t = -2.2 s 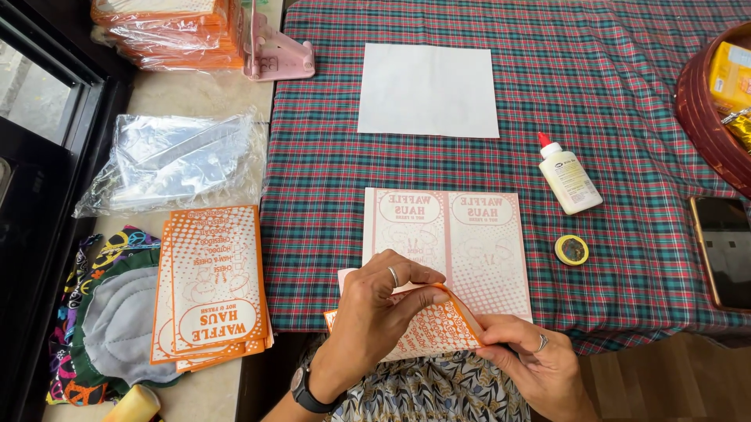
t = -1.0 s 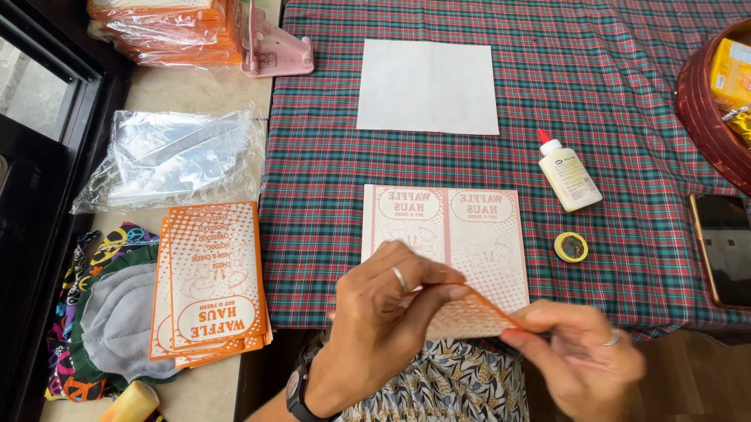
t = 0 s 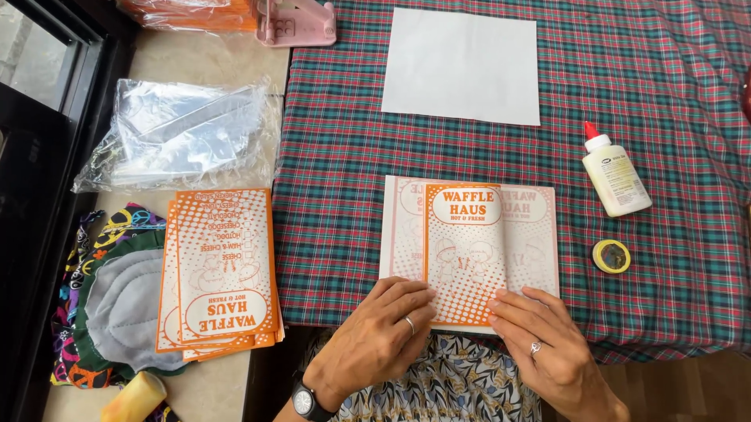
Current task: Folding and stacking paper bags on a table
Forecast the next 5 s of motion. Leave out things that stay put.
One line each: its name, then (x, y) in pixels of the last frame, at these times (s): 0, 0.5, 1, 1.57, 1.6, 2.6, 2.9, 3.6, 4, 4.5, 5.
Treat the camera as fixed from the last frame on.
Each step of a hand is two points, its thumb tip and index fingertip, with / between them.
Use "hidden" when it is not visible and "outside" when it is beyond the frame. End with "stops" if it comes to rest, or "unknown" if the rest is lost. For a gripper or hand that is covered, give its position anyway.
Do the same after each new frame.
folded orange Waffle Haus paper bag: (465, 254) (464, 254) (465, 255) (463, 254) (463, 254) (462, 253) (462, 252) (459, 255) (460, 256) (464, 259) (437, 326)
small round yellow cap with dark center: (611, 256) (611, 256) (611, 256) (502, 314) (501, 315) (490, 323) (501, 243) (523, 306) (509, 323) (584, 313) (665, 284)
left hand: (436, 325)/(438, 310) (436, 311)/(429, 312) (435, 311)/(443, 300) (434, 307)/(440, 298) (433, 307)/(439, 298) (423, 311)/(456, 306) (423, 314)/(458, 304) (428, 313)/(432, 265) (425, 311)/(439, 283) (430, 321)/(437, 318) (456, 370)/(454, 353)
right hand: (496, 330)/(487, 321) (511, 321)/(489, 315) (600, 278)/(614, 263) (500, 330)/(506, 296) (492, 329)/(498, 297) (479, 332)/(485, 305) (485, 259)/(496, 231) (514, 318)/(516, 292) (495, 332)/(502, 308) (568, 319)/(583, 294) (645, 284)/(667, 264)

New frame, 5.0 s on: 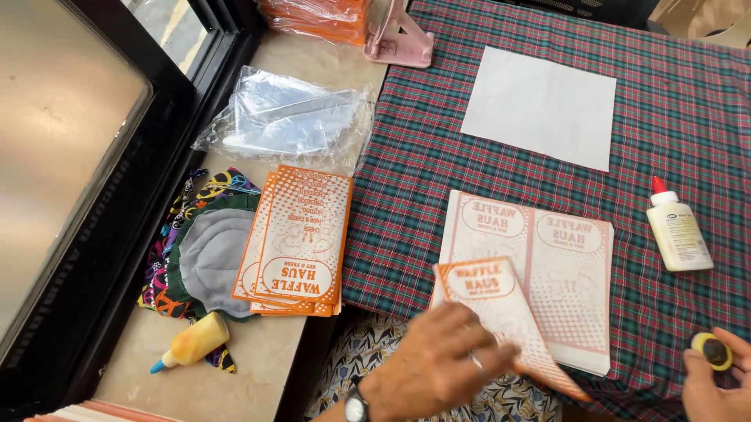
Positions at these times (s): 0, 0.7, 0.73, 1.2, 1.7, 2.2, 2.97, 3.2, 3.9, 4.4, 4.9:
folded orange Waffle Haus paper bag: (499, 322) (292, 230) (294, 227) stops
small round yellow cap with dark center: (712, 351) (730, 352) stops
left hand: (515, 362)/(514, 348) (319, 184)/(301, 168) (350, 208)/(330, 182) (442, 324)/(451, 288) (451, 329)/(444, 304) (456, 328)/(446, 300) (456, 331)/(448, 298) (457, 329)/(448, 303) (455, 326)/(444, 307) (457, 322)/(444, 311) (456, 332)/(445, 309)
right hand: (690, 348)/(717, 331) (573, 364)/(600, 325) (571, 366)/(599, 325) (575, 366)/(595, 341) (576, 363)/(602, 345) (577, 363)/(600, 346) (576, 363)/(601, 346) (576, 363)/(598, 346) (578, 363)/(599, 347) (524, 352)/(534, 330) (525, 342)/(527, 327)

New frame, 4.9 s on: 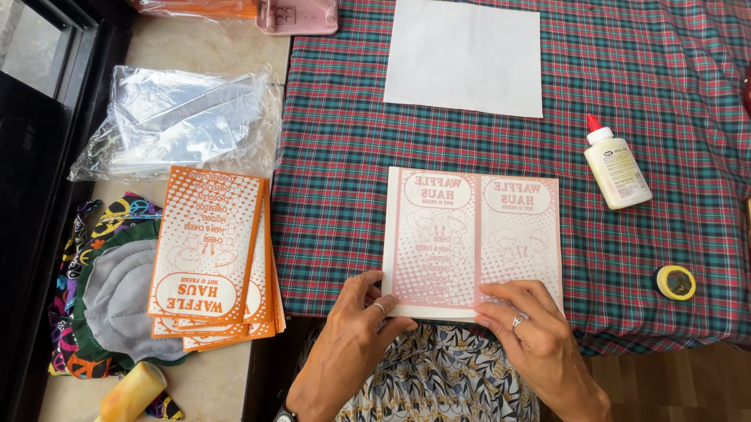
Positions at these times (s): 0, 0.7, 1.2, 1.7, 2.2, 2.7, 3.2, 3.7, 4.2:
left hand: (409, 322)/(394, 300) (407, 315)/(392, 300) (394, 311)/(386, 303) (397, 291)/(390, 296) (396, 289)/(385, 299) (395, 289)/(382, 300) (414, 314)/(419, 294) (418, 332)/(447, 301) (427, 334)/(466, 304)
right hand: (478, 319)/(478, 303) (471, 314)/(474, 305) (470, 313)/(475, 304) (471, 304)/(479, 303) (470, 300)/(487, 303) (467, 299)/(487, 301) (467, 299)/(479, 294) (475, 306)/(498, 305) (497, 307)/(502, 302)

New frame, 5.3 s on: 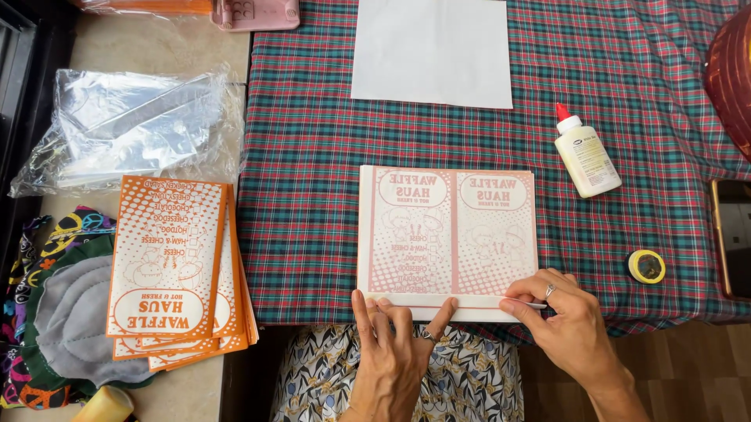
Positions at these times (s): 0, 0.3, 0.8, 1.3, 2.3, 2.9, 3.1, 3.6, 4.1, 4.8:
small round yellow cap with dark center: (647, 266) (647, 266) (647, 266) (482, 308) (420, 305) (401, 300) (423, 304) (360, 290) (315, 258) (307, 257)
left hand: (403, 325)/(458, 298) (408, 327)/(458, 296) (401, 325)/(455, 295) (414, 329)/(450, 292) (386, 333)/(397, 301) (426, 338)/(404, 299) (440, 332)/(426, 306) (373, 303)/(354, 288) (315, 276)/(328, 261) (371, 310)/(361, 309)
right hand: (501, 306)/(510, 302) (514, 301)/(522, 297) (606, 278)/(622, 263) (470, 329)/(477, 306) (407, 322)/(410, 297) (436, 322)/(448, 298) (451, 318)/(451, 304) (456, 316)/(455, 304) (456, 316)/(455, 305) (440, 314)/(451, 301)

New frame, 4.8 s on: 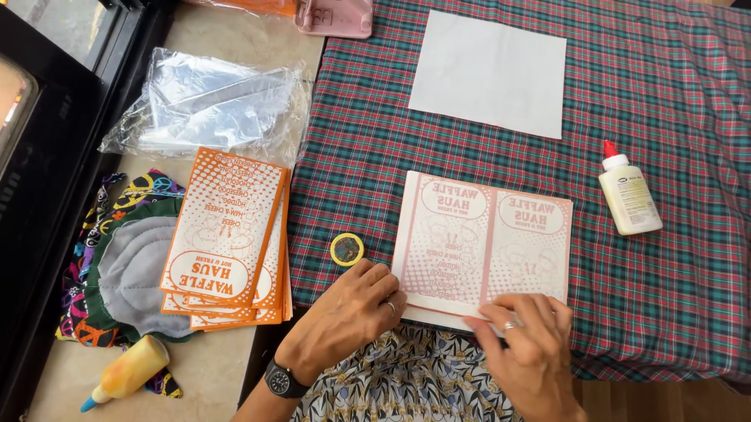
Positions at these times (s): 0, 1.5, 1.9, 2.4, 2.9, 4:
pale printed Waffle Haus paper sheet: (482, 252) (460, 236) (463, 234) stops
left hand: (404, 305)/(394, 303) (465, 325)/(464, 335) (462, 323)/(467, 320) (505, 314)/(498, 315) (506, 305)/(495, 305) (504, 304)/(497, 298)
right hand: (466, 322)/(479, 311) (527, 323)/(524, 314) (518, 326)/(523, 322) (530, 327)/(534, 304) (529, 315)/(531, 317) (535, 337)/(525, 328)

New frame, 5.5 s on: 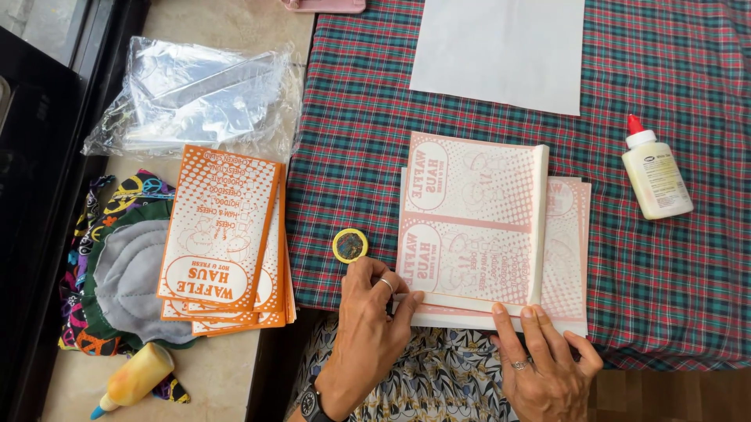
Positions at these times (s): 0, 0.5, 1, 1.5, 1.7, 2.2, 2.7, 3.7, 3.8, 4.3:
small round yellow cap with dark center: (350, 245) (350, 245) (350, 245) (349, 245) (344, 246) (429, 299) (416, 300) (434, 300) (387, 292) (397, 292)
left hand: (419, 295)/(402, 294) (411, 292)/(398, 295) (415, 315)/(431, 301) (383, 268)/(374, 244) (357, 258)/(362, 246) (411, 325)/(446, 296) (409, 327)/(437, 295) (438, 318)/(461, 296) (387, 310)/(407, 281) (388, 317)/(411, 284)
right hand: (496, 331)/(497, 309) (509, 334)/(497, 311) (506, 331)/(500, 308) (506, 338)/(476, 310) (505, 337)/(477, 311) (508, 336)/(480, 312) (534, 349)/(492, 313) (559, 353)/(546, 309) (555, 351)/(543, 309) (558, 356)/(543, 310)

